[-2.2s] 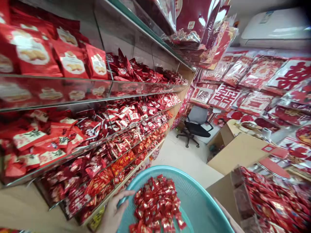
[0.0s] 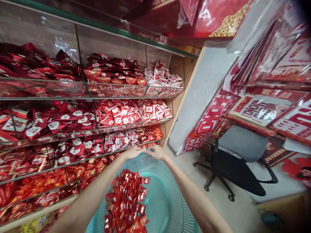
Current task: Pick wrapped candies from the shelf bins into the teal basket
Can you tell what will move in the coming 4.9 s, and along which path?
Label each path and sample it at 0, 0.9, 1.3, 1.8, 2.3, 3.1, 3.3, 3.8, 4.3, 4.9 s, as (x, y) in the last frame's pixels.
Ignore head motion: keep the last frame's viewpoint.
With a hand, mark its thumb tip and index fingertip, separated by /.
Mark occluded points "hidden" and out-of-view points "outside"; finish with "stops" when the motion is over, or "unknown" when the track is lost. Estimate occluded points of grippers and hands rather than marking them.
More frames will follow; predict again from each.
teal plastic basket: (145, 199) (141, 189) (148, 183) (154, 176) (157, 170) (155, 166) (154, 165) (152, 156) (148, 151) (148, 152)
pile of red foil candies: (126, 202) (124, 191) (131, 187) (139, 184) (136, 180) (132, 178) (131, 177) (131, 164) (130, 157) (130, 159)
left hand: (146, 148)/(140, 156) (142, 140)/(135, 146) (143, 139)/(136, 146) (146, 138)/(139, 145) (146, 137)/(141, 144) (141, 136)/(136, 144) (139, 136)/(134, 144) (138, 134)/(133, 143) (134, 133)/(131, 141) (134, 131)/(131, 139)
right hand: (145, 151)/(148, 153) (181, 206)/(177, 201) (179, 171)/(186, 158) (149, 165)/(151, 156) (142, 166)/(142, 158) (138, 166)/(139, 156) (136, 166)/(137, 156) (143, 152)/(142, 143) (185, 85)/(182, 86) (182, 74)/(179, 80)

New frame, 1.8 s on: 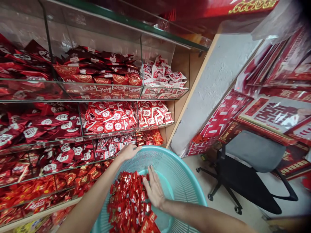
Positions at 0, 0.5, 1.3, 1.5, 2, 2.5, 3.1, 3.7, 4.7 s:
teal plastic basket: (148, 195) (153, 187) (151, 182) (149, 180) (148, 168) (144, 162) (144, 163) (144, 176) (142, 186)
pile of red foil candies: (130, 203) (127, 197) (123, 195) (122, 194) (123, 178) (123, 169) (123, 171) (124, 187) (123, 199)
white and red candy packet: hidden hidden hidden hidden hidden hidden (183, 84) (191, 71) (143, 166)
left hand: (142, 147)/(134, 154) (142, 146)/(136, 153) (136, 145)/(131, 153) (134, 144)/(129, 153) (133, 142)/(128, 152) (129, 140)/(125, 148) (129, 138)/(125, 147) (128, 140)/(124, 149) (126, 144)/(121, 152)
right hand: (145, 179)/(148, 167) (136, 180)/(137, 169) (131, 180)/(133, 166) (129, 181)/(131, 167) (136, 166)/(137, 153) (190, 86)/(186, 88) (186, 73)/(183, 81) (200, 69)/(198, 73) (138, 161)/(139, 162)

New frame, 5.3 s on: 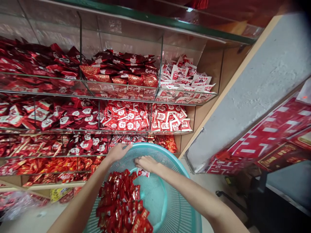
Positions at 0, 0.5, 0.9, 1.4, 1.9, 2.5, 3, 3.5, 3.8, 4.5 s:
teal plastic basket: (144, 193) (146, 189) (147, 180) (148, 171) (147, 170) (146, 175) (144, 185) (144, 192) (144, 192) (145, 187)
pile of red foil candies: (121, 202) (123, 197) (123, 185) (125, 174) (124, 174) (122, 180) (122, 192) (122, 200) (121, 201) (121, 193)
white and red candy packet: (143, 172) (143, 169) (145, 166) (146, 165) (144, 166) (143, 166) (143, 166) (144, 170) (142, 171) (142, 169)
white and red candy packet: hidden hidden hidden hidden hidden (188, 68) (201, 73) (147, 166) (144, 165) (145, 165)
left hand: (133, 145)/(126, 153) (134, 145)/(130, 150) (135, 142)/(131, 150) (137, 141)/(133, 148) (133, 142)/(130, 149) (131, 142)/(129, 149) (133, 142)/(128, 150) stops
right hand: (137, 166)/(137, 165) (148, 176)/(140, 161) (154, 168)/(148, 152) (204, 81)/(199, 77) (192, 68)/(184, 65) (191, 69)/(187, 69) (208, 71)/(203, 73) (156, 163)/(154, 165) (153, 162)/(151, 165) (154, 160)/(153, 160)

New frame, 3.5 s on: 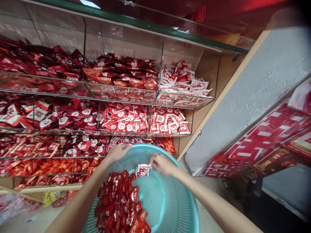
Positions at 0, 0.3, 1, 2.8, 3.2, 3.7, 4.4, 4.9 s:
teal plastic basket: (142, 194) (142, 195) (142, 189) (143, 171) (143, 172) (141, 182) (139, 190) (140, 191)
pile of red foil candies: (119, 203) (119, 204) (118, 196) (120, 177) (119, 178) (119, 188) (117, 197) (117, 198)
white and red candy packet: (145, 168) (142, 167) (143, 167) (142, 163) (142, 163) (143, 163) (139, 165) (141, 166)
white and red candy packet: hidden hidden hidden (187, 68) (191, 64) (194, 102) (148, 162) (149, 169)
right hand: (154, 165)/(152, 167) (151, 164)/(149, 167) (152, 162)/(151, 162) (185, 64)/(189, 66) (196, 62)/(197, 65) (207, 102)/(205, 106) (152, 162)/(153, 164) (153, 172)/(153, 174)

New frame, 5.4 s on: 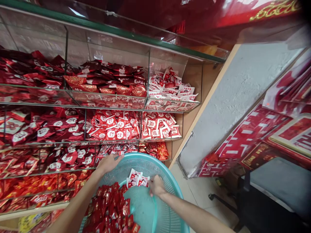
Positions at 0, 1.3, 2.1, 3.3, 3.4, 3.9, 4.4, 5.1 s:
teal plastic basket: (134, 201) (135, 184) (135, 191) (133, 201) (134, 200) (133, 184) (133, 181) (133, 183)
pile of red foil candies: (109, 210) (109, 194) (108, 201) (107, 215) (107, 213) (107, 194) (110, 190) (107, 193)
white and red candy packet: hidden (175, 81) (174, 72) (143, 179) stops
left hand: (124, 155)/(120, 159) (119, 156)/(116, 162) (119, 155)/(116, 163) (119, 157)/(115, 163) (118, 157)/(115, 163) (118, 156)/(115, 162) (114, 156)/(113, 163) (114, 158)/(111, 166)
right hand: (148, 182)/(150, 186) (171, 81)/(181, 76) (172, 71)/(183, 61) (146, 176)/(134, 167) (145, 176)/(134, 167) (138, 181)/(132, 163) (173, 76)/(175, 75) (172, 76)/(178, 72)

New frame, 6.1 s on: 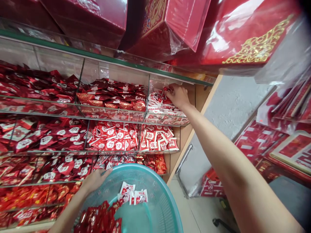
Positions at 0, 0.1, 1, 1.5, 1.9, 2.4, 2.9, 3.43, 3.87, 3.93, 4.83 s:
teal plastic basket: (127, 207) (127, 213) (126, 222) (127, 219) (135, 197) (138, 184) (135, 180) (135, 183) (133, 186) (133, 187) (131, 221)
pile of red foil candies: (98, 219) (96, 226) outside (97, 232) (113, 203) hidden hidden hidden hidden hidden outside
white and red candy packet: (123, 197) (123, 197) (123, 198) (124, 197) (127, 198) hidden hidden hidden hidden hidden (129, 200)
white and red candy packet: (135, 199) (135, 198) (134, 201) (134, 200) (138, 202) hidden hidden hidden hidden hidden (139, 203)
white and red candy packet: (141, 196) (141, 196) (138, 201) (143, 206) (147, 207) hidden hidden hidden hidden hidden (147, 209)
white and red candy packet: (167, 90) (166, 92) (134, 191) (136, 191) (140, 193) (141, 189) (139, 189) (138, 188) (137, 190) (137, 190) (138, 194)
white and red candy packet: hidden hidden hidden hidden hidden hidden hidden (167, 91) (167, 92) (168, 91) (139, 182)
left hand: (113, 168)/(108, 178) (113, 168)/(108, 177) (115, 168)/(110, 175) (115, 168)/(110, 174) (119, 167)/(117, 172) (120, 167)/(118, 170) (114, 170)/(112, 175) (114, 170)/(111, 174) unknown
right hand: (166, 91)/(168, 88) (165, 94)/(167, 89) (136, 196)/(137, 190) (147, 183)/(144, 174) (163, 182)/(158, 177) (177, 105)/(174, 101) (168, 87)/(169, 88) (166, 89)/(166, 90) (168, 90)/(166, 89) (169, 90)/(166, 90) (141, 180)/(143, 181)

